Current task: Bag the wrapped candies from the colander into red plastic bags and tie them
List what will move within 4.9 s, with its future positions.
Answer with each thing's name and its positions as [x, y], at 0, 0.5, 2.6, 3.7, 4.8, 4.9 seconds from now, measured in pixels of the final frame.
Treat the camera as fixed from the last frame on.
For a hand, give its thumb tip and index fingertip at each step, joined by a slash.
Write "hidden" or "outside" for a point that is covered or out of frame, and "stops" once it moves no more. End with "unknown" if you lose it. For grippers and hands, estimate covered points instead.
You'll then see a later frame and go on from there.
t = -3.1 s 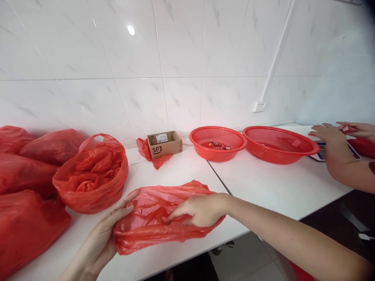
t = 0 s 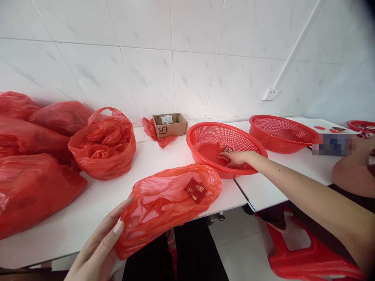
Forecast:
red wrapped candy: [224, 157] [210, 143] [165, 203] stops
red wrapped candy with round logo: [236, 164] [236, 164] [220, 161] [171, 195] stops
red and white wrapped candy: [228, 149] [228, 149] [228, 149] [226, 151] [155, 204] [155, 204]
left hand: [121, 217]/[130, 199] [133, 215]/[136, 198] [150, 214]/[139, 187] [148, 216]/[136, 187] [143, 216]/[132, 190] [144, 215]/[133, 189]
right hand: [227, 168]/[219, 158] [208, 146]/[205, 135] [216, 165]/[218, 164] [227, 158]/[222, 152] unknown

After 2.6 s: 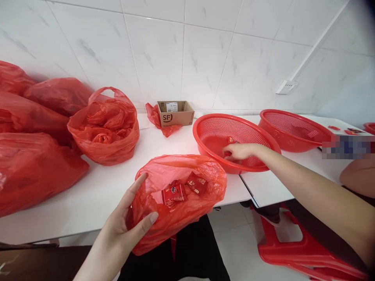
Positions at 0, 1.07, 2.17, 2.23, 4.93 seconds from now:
red plastic bag: [175, 199] [174, 197] [170, 199] [171, 198] [169, 102]
red wrapped candy with round logo: [228, 154] [176, 186] [176, 186] [176, 186] hidden
red and white wrapped candy: [231, 140] [233, 145] [161, 194] [161, 194] hidden
left hand: [156, 205]/[144, 175] [153, 206]/[140, 175] [148, 206]/[136, 177] [149, 205]/[137, 177] unknown
right hand: [223, 158]/[225, 157] [233, 152]/[228, 145] unknown

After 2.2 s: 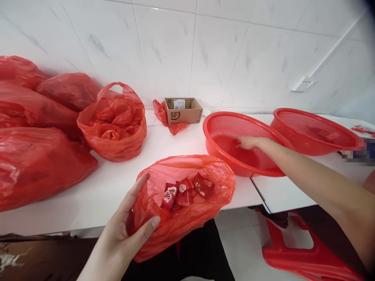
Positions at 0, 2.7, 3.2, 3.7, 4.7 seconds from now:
red plastic bag: [180, 201] hidden [239, 64] [184, 139] [162, 166]
right hand: [236, 147]/[232, 142] [243, 83]/[251, 68] [251, 61]/[250, 51] [185, 81]/[180, 75] [182, 137]/[182, 140]

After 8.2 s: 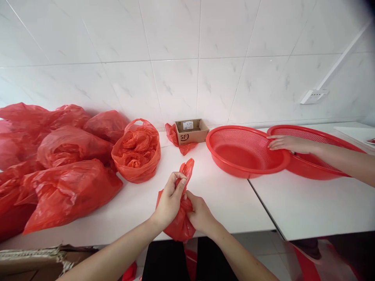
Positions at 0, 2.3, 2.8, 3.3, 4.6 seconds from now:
red plastic bag: [180, 215] outside outside outside outside
left hand: [186, 179]/[185, 182] outside unknown
right hand: [187, 209]/[183, 207] [182, 206]/[185, 207] [183, 206]/[185, 207] [182, 206]/[184, 208] [182, 201]/[178, 203]

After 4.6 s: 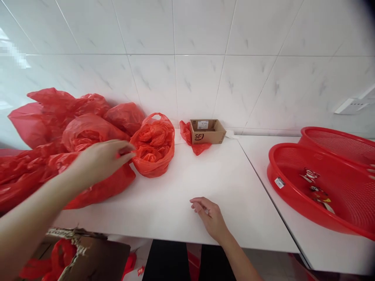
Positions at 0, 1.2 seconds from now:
left hand: [143, 148]/[142, 146] [185, 146]/[188, 146]
right hand: [196, 203]/[190, 203] [215, 193]/[208, 186]

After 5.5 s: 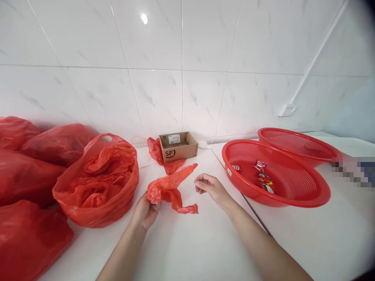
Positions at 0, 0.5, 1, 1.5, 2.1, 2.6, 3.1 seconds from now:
red plastic bag: [170, 190] [184, 187] [169, 199] [178, 177] [195, 212] [177, 186] [184, 184]
right hand: [193, 185]/[192, 186] [202, 174]/[199, 178] [184, 196]/[178, 199] [216, 165]/[214, 167] [208, 173]/[207, 170] [208, 176]/[205, 175] [198, 190]/[190, 182]

